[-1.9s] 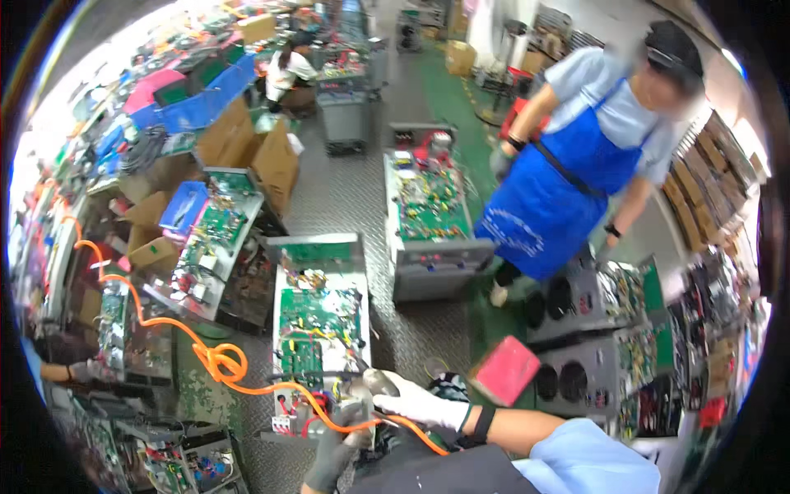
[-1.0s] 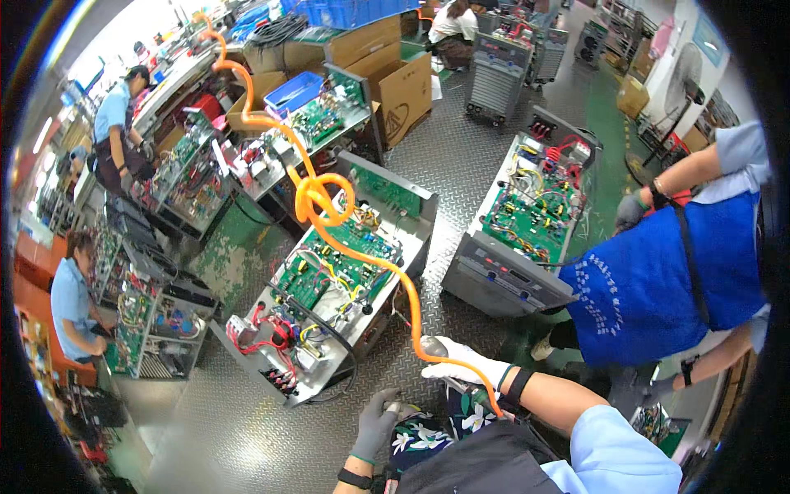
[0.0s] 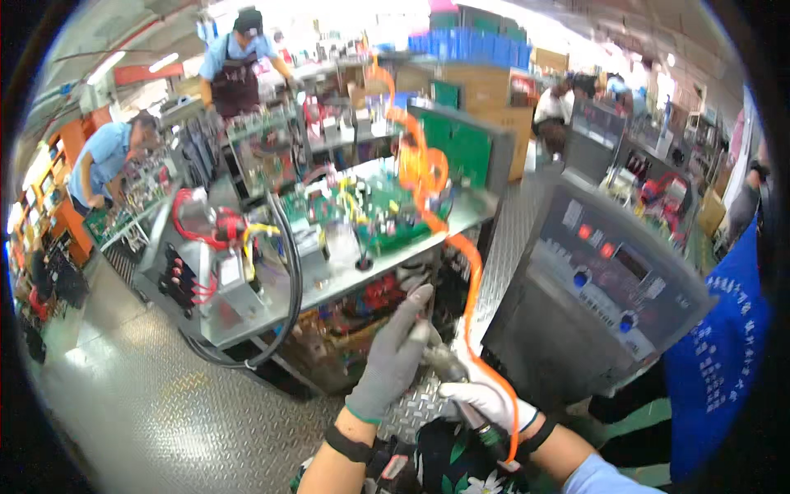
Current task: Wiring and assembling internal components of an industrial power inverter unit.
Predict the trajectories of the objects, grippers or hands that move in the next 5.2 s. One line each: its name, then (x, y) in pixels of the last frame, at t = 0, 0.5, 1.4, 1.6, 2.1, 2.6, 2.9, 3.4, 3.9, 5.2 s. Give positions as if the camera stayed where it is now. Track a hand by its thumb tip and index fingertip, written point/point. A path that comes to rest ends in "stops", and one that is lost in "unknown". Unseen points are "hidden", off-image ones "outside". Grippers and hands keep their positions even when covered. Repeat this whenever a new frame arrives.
pneumatic screwdriver with orange hose: (467, 398) (449, 391) (436, 381) (445, 371) (437, 379) (428, 386) (428, 386) (435, 382) (435, 378) (444, 368)
left hand: (410, 332)/(414, 302) (388, 331)/(396, 326) (390, 325)/(402, 325) (387, 322)/(400, 322) (386, 341)/(393, 339) (417, 402)/(429, 403) (419, 397)/(430, 401) (381, 354)/(390, 354) (385, 319)/(404, 324) (384, 317)/(387, 323)
right hand: (442, 394)/(434, 354) (419, 389)/(415, 351) (419, 377)/(414, 357) (432, 348)/(413, 359) (425, 363)/(408, 350) (429, 357)/(401, 359) (422, 370)/(404, 357) (414, 380)/(414, 345) (418, 375)/(414, 348) (434, 356)/(420, 353)

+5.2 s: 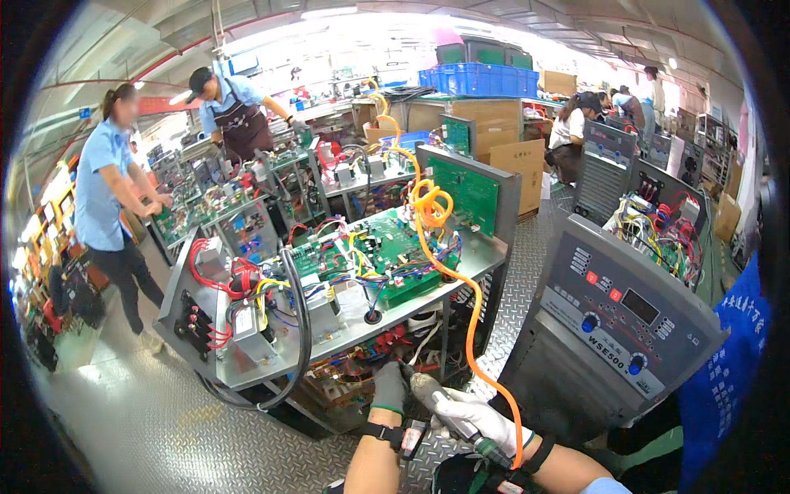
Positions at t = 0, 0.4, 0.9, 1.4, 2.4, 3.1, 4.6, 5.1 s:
pneumatic screwdriver with orange hose: (451, 414) (465, 399) (464, 401) (450, 424) hidden hidden (446, 428) (439, 433)
left hand: (398, 362)/(401, 367) (393, 358)/(396, 364) (392, 378)/(391, 376) (379, 369)/(372, 366) (438, 443)/(433, 432) (424, 441)/(420, 431) (379, 359)/(378, 360) (379, 360)/(384, 373)
right hand: (440, 403)/(429, 399) (457, 384)/(439, 389) (458, 388)/(440, 388) (441, 427)/(432, 404) (428, 417)/(410, 414) (413, 423)/(414, 421) (436, 418)/(426, 414) (428, 420)/(419, 414)

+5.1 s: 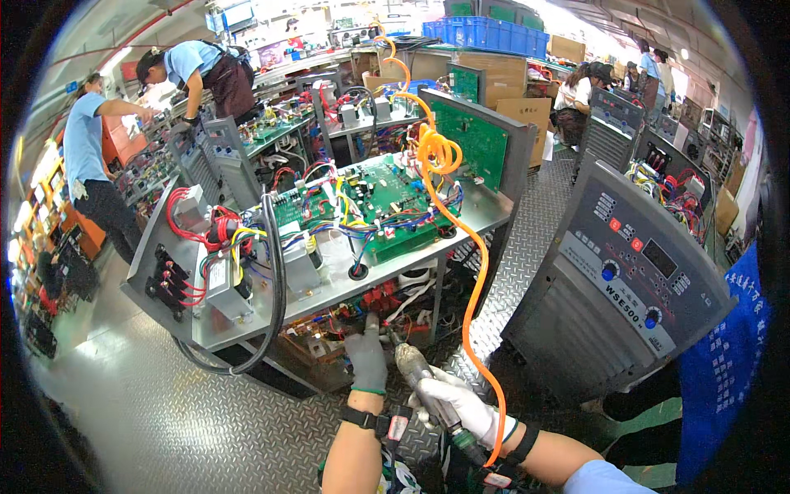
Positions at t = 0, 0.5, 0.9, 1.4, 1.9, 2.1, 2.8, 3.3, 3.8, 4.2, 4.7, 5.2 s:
pneumatic screwdriver with orange hose: (436, 398) (436, 395) (430, 393) (422, 398) (426, 391) (424, 390) (421, 394) (421, 395) (421, 393) (422, 395) (413, 404) (395, 407)
left hand: (371, 314)/(376, 328) (366, 332)/(356, 316) (365, 330)/(357, 320) (402, 302)/(402, 286) (394, 306)/(397, 287) (367, 332)/(367, 310) (401, 296)/(398, 295) (394, 308)/(398, 295) (380, 316)/(383, 300) (393, 303)/(386, 306) (397, 317)/(390, 301) (378, 350)/(394, 349)
right hand: (424, 384)/(413, 376) (424, 382)/(412, 373) (418, 374)/(407, 371) (407, 373)/(399, 364) (414, 377)/(402, 368) (416, 380)/(404, 366) (410, 381)/(400, 369) (409, 380)/(398, 372) (411, 379)/(397, 369) (410, 378)/(397, 362) (401, 384)/(389, 363) (393, 381)/(407, 358)

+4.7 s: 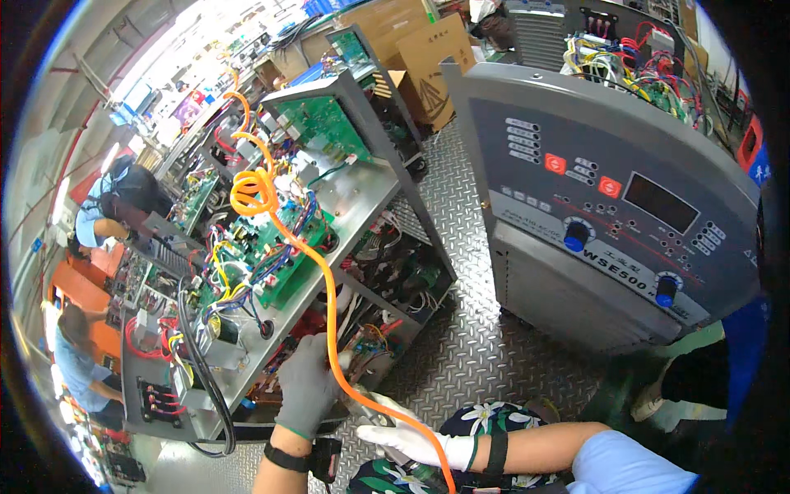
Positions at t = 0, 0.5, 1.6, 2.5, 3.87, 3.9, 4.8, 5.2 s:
pneumatic screwdriver with orange hose: (388, 438) (360, 453) (347, 436) (360, 439) (359, 435) (360, 435) (398, 420) (402, 415)
left hand: (339, 356)/(328, 342) (325, 402)/(346, 392) (342, 405)/(344, 389) (348, 401)/(348, 389) (349, 395)/(348, 382) (350, 396)/(348, 382) (374, 389)/(370, 378) (368, 383)/(367, 376)
right hand: (358, 430)/(357, 399) (339, 436)/(361, 397) (350, 313)/(358, 315) (360, 316)/(360, 314) (359, 317)/(357, 316) (359, 317)/(357, 318) (385, 404)/(385, 373) (386, 410)/(391, 391)

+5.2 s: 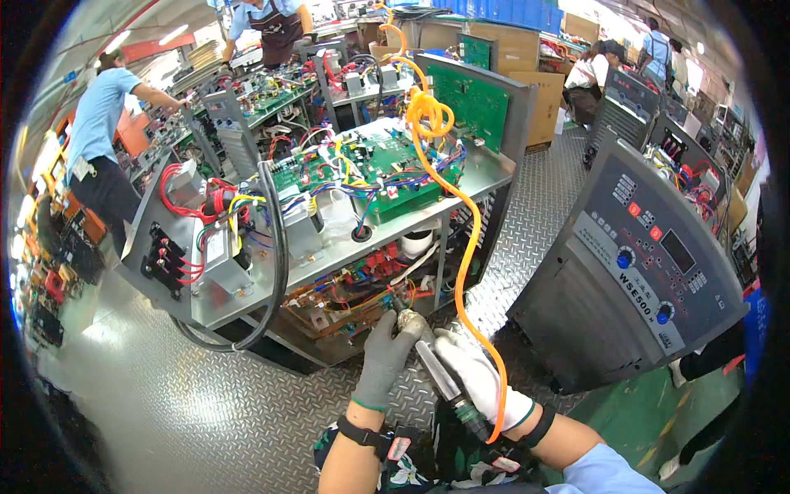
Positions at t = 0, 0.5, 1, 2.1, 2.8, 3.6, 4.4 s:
left hand: (415, 326)/(408, 322) (409, 326)/(410, 327) (386, 296)/(393, 305) (369, 279)/(371, 280) stops
right hand: (439, 351)/(434, 340) (438, 357)/(437, 373) (429, 361)/(427, 340) (428, 359)/(422, 337) (435, 354)/(426, 338) (435, 351)/(423, 339) (431, 351)/(421, 344)

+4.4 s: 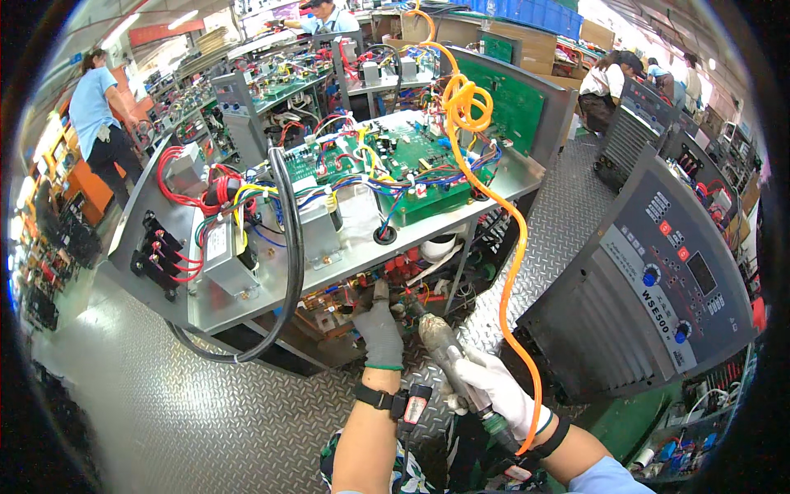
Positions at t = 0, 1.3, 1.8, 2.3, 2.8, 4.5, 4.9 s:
pneumatic screwdriver with orange hose: (459, 368) (517, 407) (369, 406) (526, 405) (589, 242) (519, 278) (496, 280)
open inverter unit with green circuit boards: (348, 222) (348, 222) (348, 222) (348, 222) (352, 218) (356, 217) (414, 180)
left hand: (379, 280)/(380, 282) (407, 280)/(412, 288) (410, 450)/(390, 423) (485, 472)/(471, 433) (158, 256)/(153, 227) (588, 168)/(594, 150) (580, 154)/(575, 133)
right hand: (455, 366)/(440, 356) (507, 406)/(491, 399) (507, 394)/(445, 407) (535, 409)/(507, 362) (593, 208)/(577, 201) (514, 281)/(525, 270) (491, 284)/(501, 273)

